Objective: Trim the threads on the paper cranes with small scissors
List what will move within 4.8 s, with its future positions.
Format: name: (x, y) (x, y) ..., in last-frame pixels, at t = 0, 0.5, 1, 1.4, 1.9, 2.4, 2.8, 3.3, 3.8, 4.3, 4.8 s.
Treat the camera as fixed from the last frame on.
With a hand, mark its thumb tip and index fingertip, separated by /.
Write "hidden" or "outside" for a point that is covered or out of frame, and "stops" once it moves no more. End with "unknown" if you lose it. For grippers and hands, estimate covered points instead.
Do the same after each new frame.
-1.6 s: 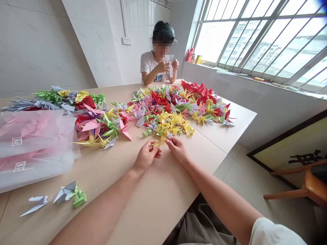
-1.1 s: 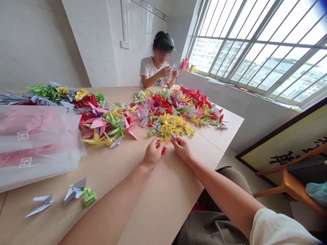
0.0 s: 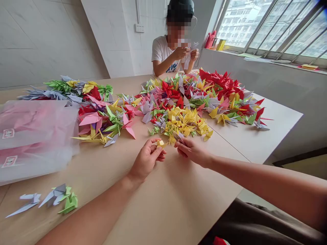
small thread scissors: (180, 140) (169, 131) (165, 137) (167, 145) (165, 149) (167, 148) (165, 145) (164, 147) (164, 146) (164, 147) (166, 146)
yellow paper crane: (160, 144) (157, 152) (156, 154) (156, 157) (156, 161) (156, 160) (156, 162) (157, 163) (157, 165) (158, 165) (157, 160)
left hand: (163, 147)/(162, 142) (154, 145)/(154, 141) (150, 145)/(148, 139) (152, 147)/(150, 139) (154, 150)/(152, 141) (153, 150)/(152, 141) (155, 147)/(155, 140) (156, 147)/(157, 141) (156, 149)/(157, 141) (157, 150)/(157, 142) (155, 147)/(155, 140)
right hand: (176, 144)/(179, 153) (172, 130)/(168, 142) (167, 139)/(164, 142) (166, 145)/(168, 152) (166, 150)/(173, 157) (168, 149)/(174, 156) (168, 145)/(165, 143) (170, 146)/(166, 145) (171, 142)/(169, 150) (172, 143)/(168, 150) (172, 144)/(169, 146)

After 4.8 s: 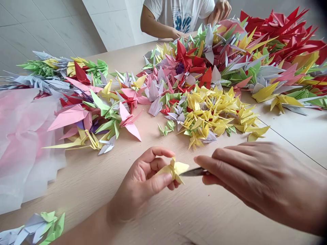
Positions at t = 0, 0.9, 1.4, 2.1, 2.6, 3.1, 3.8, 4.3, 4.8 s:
small thread scissors: (197, 172) (202, 151) (195, 111) (168, 124) (177, 162) (192, 148) (194, 146) (193, 146) (191, 135)
yellow paper crane: (174, 169) (177, 166) (169, 126) (69, 208) stops
green paper crane: (163, 130) (163, 130) (162, 130) (160, 129) (164, 147) (165, 159) (168, 164) (172, 159) (174, 158)
left hand: (173, 171)/(173, 155) (180, 176)/(179, 164) (175, 172)/(174, 155) (170, 163)/(169, 163) (155, 148)/(158, 145) (165, 159)/(160, 147) (167, 165)/(163, 151) (170, 163)/(164, 154) (169, 164)/(162, 156)
right hand: (213, 175)/(200, 168) (191, 167)/(198, 175) (175, 132)/(187, 140) (166, 129)/(166, 126) (173, 158)/(162, 157) (174, 158)/(172, 161) (174, 160)/(176, 159) (174, 157)/(182, 163) (174, 151)/(184, 155)

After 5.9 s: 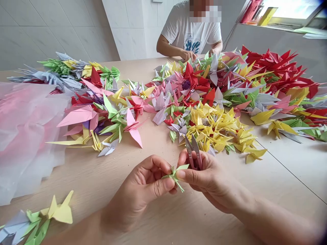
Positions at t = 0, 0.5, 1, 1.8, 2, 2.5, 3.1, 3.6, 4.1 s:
small thread scissors: (194, 152) (195, 151) (195, 151) (192, 153) (193, 157) (215, 186) (199, 195) stops
green paper crane: (176, 175) (176, 173) (176, 176) (174, 187) (174, 189) (169, 183) (174, 193) stops
left hand: (172, 179)/(168, 177) (174, 174)/(173, 171) (172, 182)/(167, 183) (170, 192)/(168, 191) (168, 192)/(166, 192) (165, 186)/(160, 186) (169, 199)/(163, 196) (171, 203)/(165, 198) (170, 202)/(166, 196)
right hand: (176, 174)/(182, 168) (178, 170)/(183, 168) (182, 171)/(183, 170) (179, 179)/(187, 176) (178, 182)/(182, 179) (222, 209)/(214, 194) (198, 210)/(200, 222) (197, 213)/(202, 223) (199, 216)/(201, 219)

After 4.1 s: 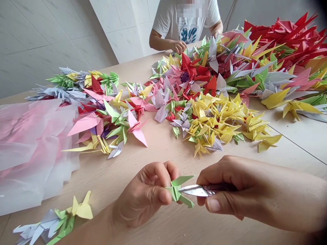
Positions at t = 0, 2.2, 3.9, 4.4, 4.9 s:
small thread scissors: (203, 190) hidden hidden hidden (195, 181)
green paper crane: (176, 191) (171, 178) (172, 179) (172, 181) (172, 177)
left hand: (171, 197)/(167, 192) (168, 178)/(164, 179) stops

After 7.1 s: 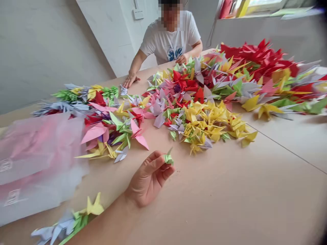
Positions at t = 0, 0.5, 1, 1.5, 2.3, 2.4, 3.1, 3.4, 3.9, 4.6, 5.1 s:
small thread scissors: hidden hidden (253, 161) (198, 151) (202, 154) (202, 154) (145, 162) (145, 176) (168, 133) (191, 164) (194, 156)
green paper crane: (168, 159) (169, 162) (169, 164) (178, 175) (180, 177) (180, 177) (113, 178) (91, 184) stops
green paper crane: (173, 135) (173, 135) (173, 135) (173, 135) (173, 135) (173, 135) (173, 135) (173, 135) (173, 146) (172, 164) (171, 169)
left hand: (162, 160)/(160, 158) (161, 161)/(160, 158) (163, 165)/(161, 161) (172, 169)/(170, 175) (169, 173)/(165, 180) (169, 172)/(164, 180) (160, 158)/(162, 158) unknown

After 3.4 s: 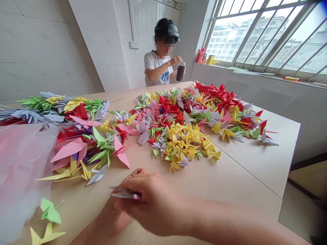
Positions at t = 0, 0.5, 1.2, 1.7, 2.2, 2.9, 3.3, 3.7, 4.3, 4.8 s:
small thread scissors: (128, 194) (153, 150) (172, 181) (174, 173) (175, 176) (174, 182) (171, 178) (173, 164) (169, 171) (169, 171)
green paper crane: (155, 153) (155, 163) (156, 181) (154, 186) (155, 187) (156, 184) (155, 185) (158, 184) (158, 188) (159, 189)
right hand: (118, 205)/(115, 208) (155, 156)/(160, 154) (165, 182)/(166, 186) (156, 186)/(156, 184) (159, 181)/(160, 190) (164, 182)/(163, 184) (161, 183)/(165, 190) (160, 171)/(165, 181) (153, 184)/(162, 190) (157, 187)/(166, 191)

